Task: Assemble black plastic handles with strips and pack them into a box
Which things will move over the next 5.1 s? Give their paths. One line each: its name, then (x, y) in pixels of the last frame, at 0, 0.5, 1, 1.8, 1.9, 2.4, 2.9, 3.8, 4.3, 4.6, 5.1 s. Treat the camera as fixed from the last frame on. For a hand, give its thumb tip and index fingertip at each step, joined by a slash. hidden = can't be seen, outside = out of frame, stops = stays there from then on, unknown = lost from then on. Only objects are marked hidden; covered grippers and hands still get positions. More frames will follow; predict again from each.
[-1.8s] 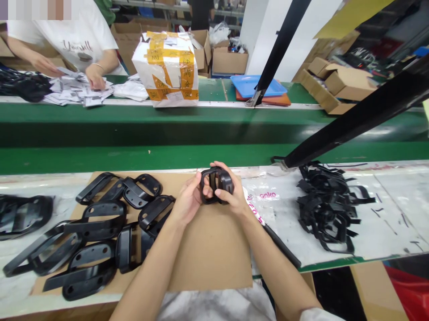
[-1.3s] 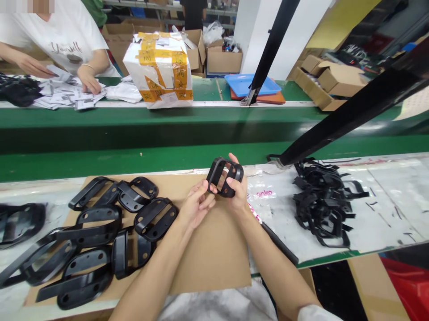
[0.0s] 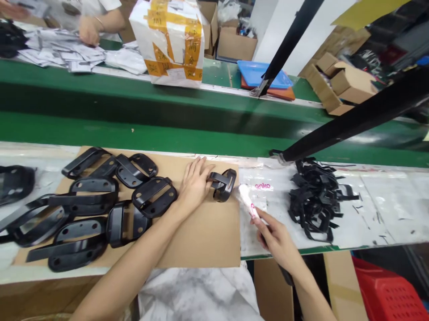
black plastic handle: (223, 184) (225, 184) (225, 183) (224, 182) (225, 182) (227, 183) (233, 183) (225, 186) stops
hammer with white wrapped head: (263, 227) (247, 220) (247, 218) (248, 220) (246, 218) (249, 228) (253, 219) (251, 210) (248, 216) stops
left hand: (208, 179)/(214, 166) (208, 179)/(214, 166) (208, 179)/(214, 166) (209, 179)/(213, 166) (208, 178)/(213, 166) (219, 175)/(218, 183) (222, 184)/(217, 196) (212, 181)/(215, 178) (210, 180)/(215, 172) stops
right hand: (255, 216)/(246, 206) (240, 213)/(234, 196) (239, 212)/(233, 196) (239, 211)/(232, 195) (239, 211)/(232, 195) (237, 220)/(246, 214) (235, 206)/(242, 216) (246, 194)/(242, 191) unknown

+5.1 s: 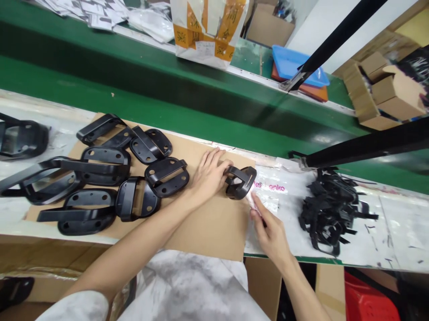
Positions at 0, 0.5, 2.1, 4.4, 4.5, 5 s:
black plastic handle: (240, 182) (240, 179) (241, 227) hidden hidden hidden
black plastic handle: (167, 177) (167, 177) (167, 177) hidden (219, 170) (228, 149)
hammer with white wrapped head: (259, 217) (256, 217) (282, 223) stops
thin black strip: (296, 155) (296, 155) (296, 155) (296, 155) (294, 150) (280, 135)
left hand: (223, 173)/(232, 165) (223, 173)/(231, 165) (246, 189)/(243, 189) unknown
right hand: (250, 211)/(246, 193) (249, 210)/(245, 193) (269, 227)/(262, 190) (295, 163)/(292, 161) (280, 154)/(284, 152) (277, 151)/(268, 147)

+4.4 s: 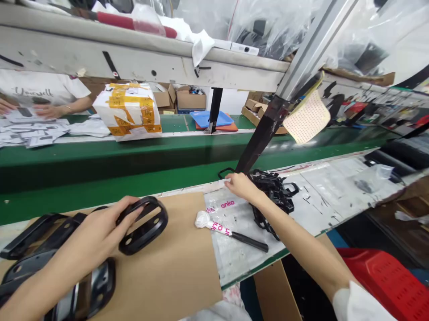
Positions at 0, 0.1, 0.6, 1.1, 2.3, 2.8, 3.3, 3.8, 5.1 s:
black plastic handle: hidden (148, 217) (165, 197) (171, 203) (184, 210) (185, 210) (198, 198) (196, 197) (192, 210)
hammer with white wrapped head: (230, 233) (230, 233) (230, 233) (230, 233) (230, 233) (230, 233) (230, 233) (230, 233) (212, 239)
thin black strip: (226, 172) (225, 172) (196, 171) (175, 201) hidden hidden hidden hidden hidden
right hand: (226, 181)/(225, 181) (217, 179)/(220, 176) (197, 183)/(193, 181) (178, 219)/(165, 217) (178, 215)/(178, 187) (180, 213)/(180, 187) (198, 197)/(202, 178) (193, 197)/(198, 176) (203, 226)/(200, 218)

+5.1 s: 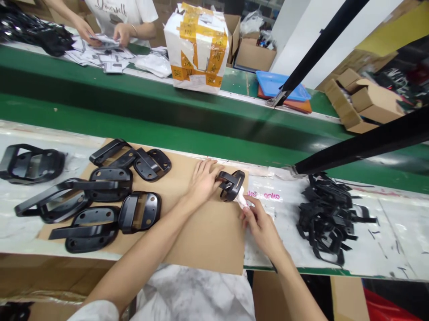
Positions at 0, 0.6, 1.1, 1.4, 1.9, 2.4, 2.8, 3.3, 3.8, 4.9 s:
black plastic handle: (231, 185) (232, 186) (232, 185) (232, 187) (232, 186) (222, 177) (224, 176) (219, 172) (224, 176) (223, 177)
hammer with white wrapped head: (256, 226) (253, 214) (249, 217) (252, 216) (253, 217) (267, 245) (267, 244) (262, 241) (247, 211) (257, 240)
left hand: (219, 179)/(223, 167) (219, 179)/(223, 167) (218, 179)/(224, 169) (219, 180)/(224, 169) (218, 178)/(224, 170) (221, 170)/(216, 168) (219, 169)/(219, 164) (210, 167)/(211, 161) (215, 170)/(215, 167) (215, 172)/(215, 172)
right hand: (244, 207)/(241, 197) (243, 206)/(238, 195) (241, 208)/(237, 197) (242, 207)/(238, 197) (243, 207)/(240, 197) (270, 225)/(257, 210) (262, 222)/(253, 212) (257, 218)/(249, 212) (238, 203)/(238, 191) (256, 220)/(251, 243)

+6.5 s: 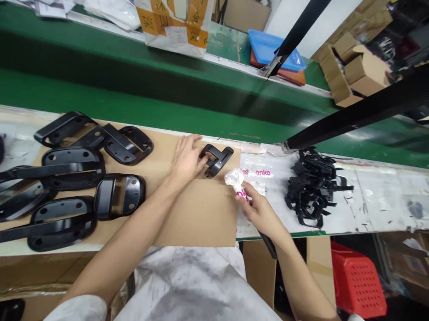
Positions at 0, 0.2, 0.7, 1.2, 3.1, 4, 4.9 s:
black plastic handle: (216, 160) (218, 160) (222, 159) (224, 160) (212, 150) (229, 135) (215, 141)
hammer with white wrapped head: (249, 205) (242, 197) (238, 188) (234, 188) (251, 204) (251, 209) (251, 210)
left hand: (207, 153)/(207, 150) (208, 152)/(206, 140) (207, 153)/(211, 142) (208, 154)/(211, 142) (215, 144)/(212, 156) (202, 165)/(206, 164) (208, 156)/(207, 166)
right hand: (238, 196)/(237, 185) (231, 189)/(229, 174) (229, 185)/(223, 171) (229, 185)/(222, 174) (241, 195)/(242, 181) (242, 190)/(242, 179) (244, 193)/(242, 185)

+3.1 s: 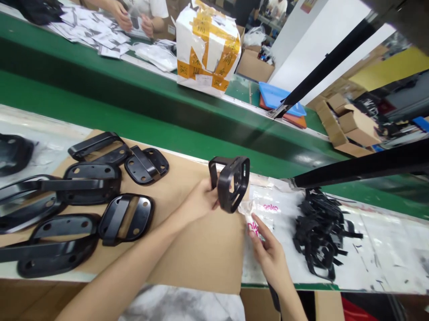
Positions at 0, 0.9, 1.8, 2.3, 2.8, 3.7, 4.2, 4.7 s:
black plastic handle: (230, 183) (259, 179) (235, 176) (227, 181) (232, 184) (231, 197) stops
hammer with white wrapped head: (260, 243) (260, 249) (261, 250) (251, 248) (237, 224) (233, 229) (233, 228) (234, 226)
left hand: (236, 179)/(228, 188) (237, 208)/(230, 201) (228, 190)/(223, 198) (218, 195)/(211, 195) (222, 194)/(210, 190) (234, 201)/(229, 181) stops
right hand: (251, 231)/(250, 215) (252, 226)/(250, 212) (255, 230)/(250, 219) (245, 242)/(242, 222) (236, 224)/(232, 202) (237, 239)/(227, 214) stops

